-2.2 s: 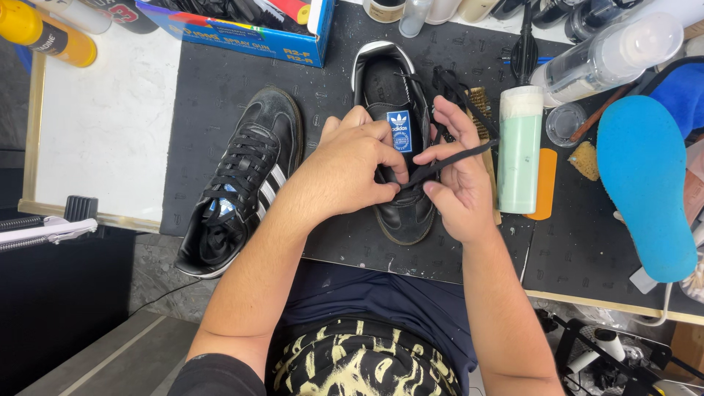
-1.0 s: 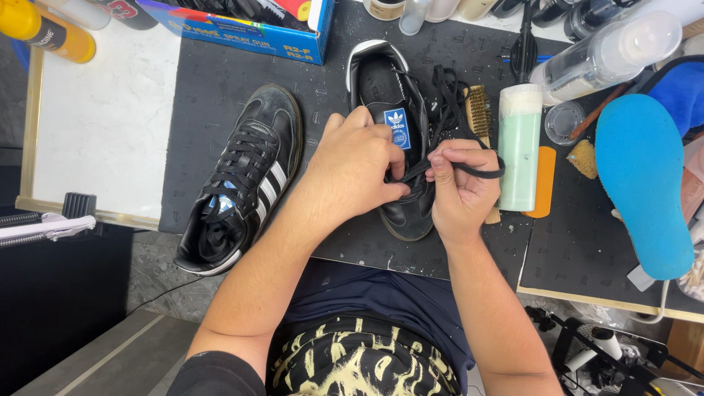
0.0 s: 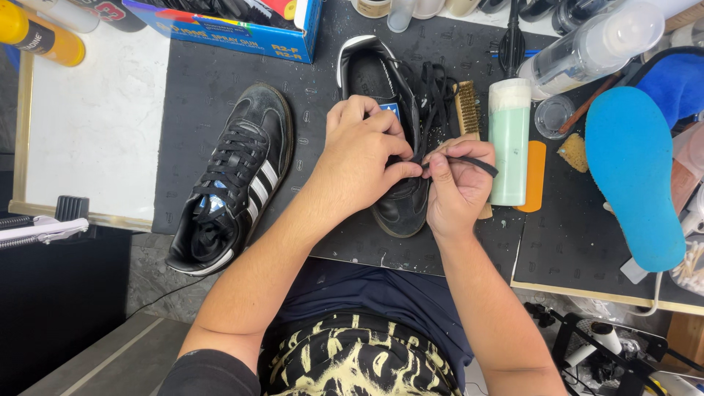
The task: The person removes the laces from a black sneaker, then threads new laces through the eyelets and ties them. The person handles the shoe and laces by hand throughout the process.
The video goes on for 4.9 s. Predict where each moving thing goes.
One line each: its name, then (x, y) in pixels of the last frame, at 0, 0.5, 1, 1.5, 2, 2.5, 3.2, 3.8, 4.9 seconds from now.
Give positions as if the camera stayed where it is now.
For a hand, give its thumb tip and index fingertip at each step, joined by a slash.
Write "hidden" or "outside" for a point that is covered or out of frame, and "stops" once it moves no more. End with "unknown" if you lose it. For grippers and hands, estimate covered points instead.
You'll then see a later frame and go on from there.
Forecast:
black shoelace: (440, 162) (395, 138) (384, 170) (401, 170) (383, 173) (372, 170) (376, 178) (386, 163) (441, 170)
left hand: (416, 175)/(402, 160) (215, 85)/(240, 81) (111, 82)/(64, 68) (274, 133)/(260, 113) (323, 167)/(327, 150) (350, 173)/(347, 165) (367, 190)/(354, 190) (373, 182)/(376, 160) (373, 174)/(371, 169)
right hand: (434, 156)/(454, 152) (442, 152)/(458, 148) (506, 162)/(513, 130) (559, 205)/(550, 202) (394, 179)/(394, 165) (389, 193)/(390, 178) (389, 172)/(387, 164) (391, 174)/(384, 162) (693, 168)/(688, 164)

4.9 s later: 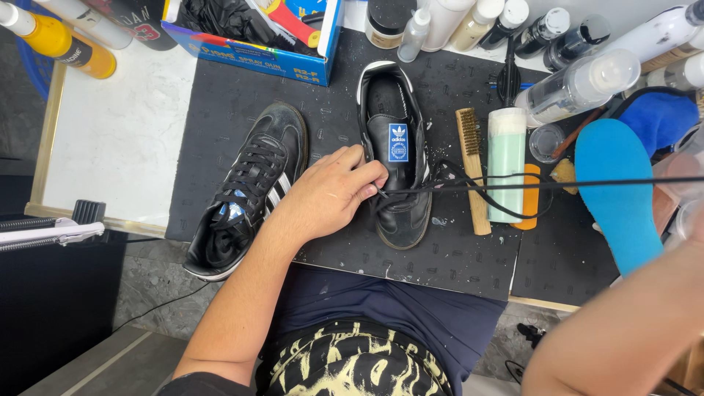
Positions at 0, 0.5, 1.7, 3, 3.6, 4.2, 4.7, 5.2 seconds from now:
black sneaker with white stripes: (395, 154) (401, 149) (384, 142) stops
black shoelace: (440, 188) (426, 185) (416, 168) (368, 168) (412, 178) (425, 180) (422, 207) (424, 197)
left hand: (378, 189)/(377, 184) (390, 211)/(391, 193) (386, 207)/(376, 172) (146, 117)/(122, 93) (373, 194)/(383, 172) (397, 198)/(395, 191) (389, 215)/(370, 215) (418, 201)/(420, 185)
right hand: (669, 193)/(664, 190) (439, 213)/(448, 178) (429, 163)/(438, 160) (459, 209)/(459, 197) (425, 186)/(425, 164) (444, 193)/(437, 175) (429, 209)/(424, 200) (429, 207)/(435, 194)

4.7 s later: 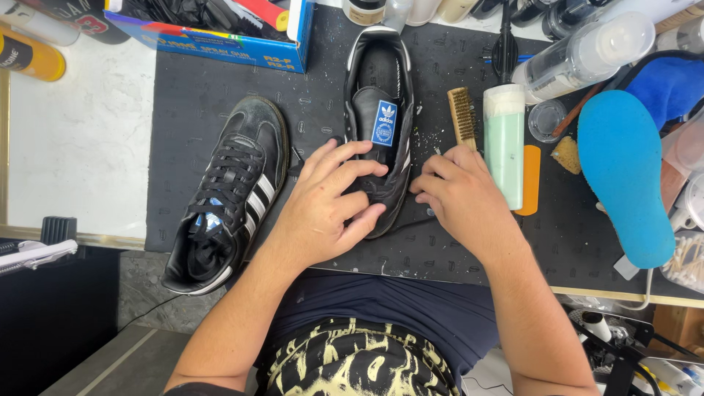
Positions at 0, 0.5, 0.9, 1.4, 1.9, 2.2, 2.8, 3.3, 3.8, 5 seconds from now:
black shoelace: (416, 198) (416, 193) (421, 197) (422, 189) (416, 176) (411, 178) (389, 178) (386, 175) (375, 174) hidden
left hand: (380, 214)/(359, 216) (410, 200)/(412, 182) (406, 205)/(413, 192) (409, 195)/(405, 180) (378, 178)/(382, 163) (379, 179)/(382, 171) (378, 181)/(378, 173) (380, 168)/(381, 161) (343, 139)/(343, 140) unknown
right hand: (423, 200)/(417, 191) (422, 202)/(428, 188) (431, 204)/(433, 179) (441, 194)/(453, 166) (407, 179)/(415, 171) (401, 180)/(411, 174) (389, 183)/(398, 177) (386, 183)/(390, 147) (389, 167)/(389, 158) (408, 160)/(398, 153)

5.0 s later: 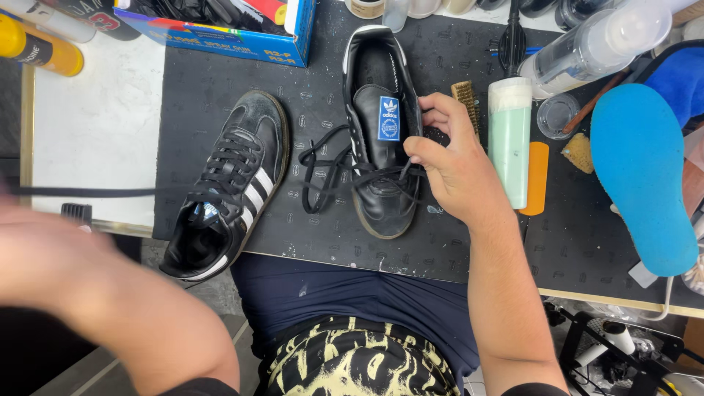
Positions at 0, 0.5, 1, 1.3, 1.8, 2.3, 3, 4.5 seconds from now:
black shoelace: hidden (386, 178) (356, 155) (355, 155) (370, 164) (371, 165) (403, 166) (378, 177)
right hand: (414, 158)/(404, 150) (401, 159)/(402, 157) (406, 164)/(403, 163) (413, 162)/(405, 159) (386, 181)/(400, 157) (417, 177)/(418, 173) (636, 166)/(643, 131) (381, 164)/(383, 159)

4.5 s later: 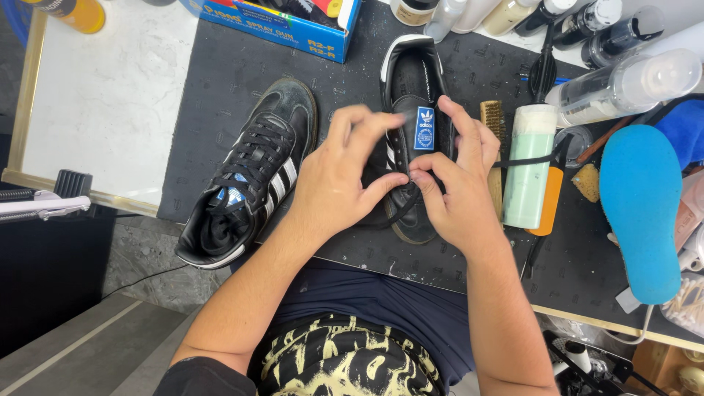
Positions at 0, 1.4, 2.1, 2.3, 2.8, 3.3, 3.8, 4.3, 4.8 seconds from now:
black sneaker with white stripes: (417, 139) (426, 141) (424, 138) (424, 141) (431, 136) (436, 132) (442, 132) stops
black shoelace: (411, 189) (449, 178) (449, 179) (452, 177) (463, 170) (466, 187) (450, 173) (482, 189) (442, 195)
left hand: (403, 180)/(394, 146) (406, 196)/(412, 182) (413, 196)/(402, 184) (411, 192)/(399, 182) (409, 182)/(399, 172) (449, 179)/(468, 154) (267, 117)/(260, 80) (498, 228)/(505, 165) (441, 286)/(437, 281)
right hand: (413, 176)/(415, 172) (473, 203)/(496, 178) (459, 187)/(463, 173) (464, 173)/(471, 168) (508, 162)/(511, 161) (460, 201)/(482, 170) (560, 156)/(563, 152) (525, 204)/(550, 191) (623, 161)/(632, 156)

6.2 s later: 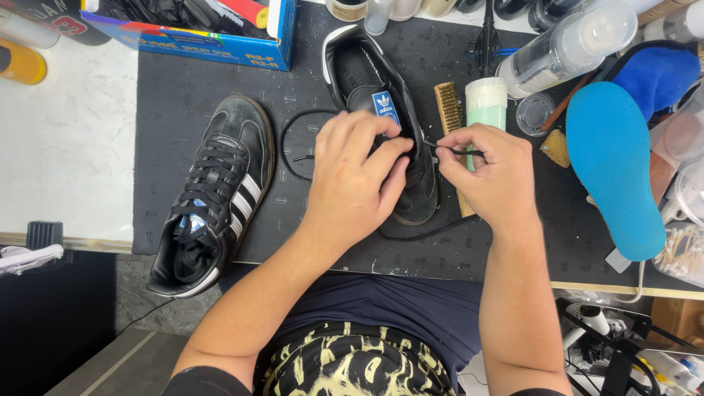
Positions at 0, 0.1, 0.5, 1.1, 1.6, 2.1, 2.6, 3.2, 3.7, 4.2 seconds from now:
black sneaker with white stripes: (385, 123) (386, 125) (386, 123) (382, 127) (370, 128) (368, 130) (368, 130) (368, 130) (368, 130) (360, 126)
black shoelace: (435, 151) (435, 152) (433, 150) (404, 155) (353, 156) (353, 167) (354, 168) (359, 172) (361, 168) (335, 160)
left hand: (403, 166)/(404, 145) (408, 159)/(407, 136) (409, 157)/(409, 143) (398, 152)/(401, 141) (220, 78)/(221, 74) (286, 142)/(274, 134) (339, 229)/(327, 191) (349, 229)/(334, 202) (353, 162)/(341, 151) (257, 76)/(261, 89)
right hand: (442, 153)/(445, 141) (439, 156)/(443, 144) (434, 153)/(438, 142) (413, 146)/(400, 132) (403, 149)/(397, 142) (401, 186)/(415, 161) (390, 211)/(392, 212) (422, 204)/(420, 208) (422, 146)/(411, 131) (390, 142)/(388, 144)

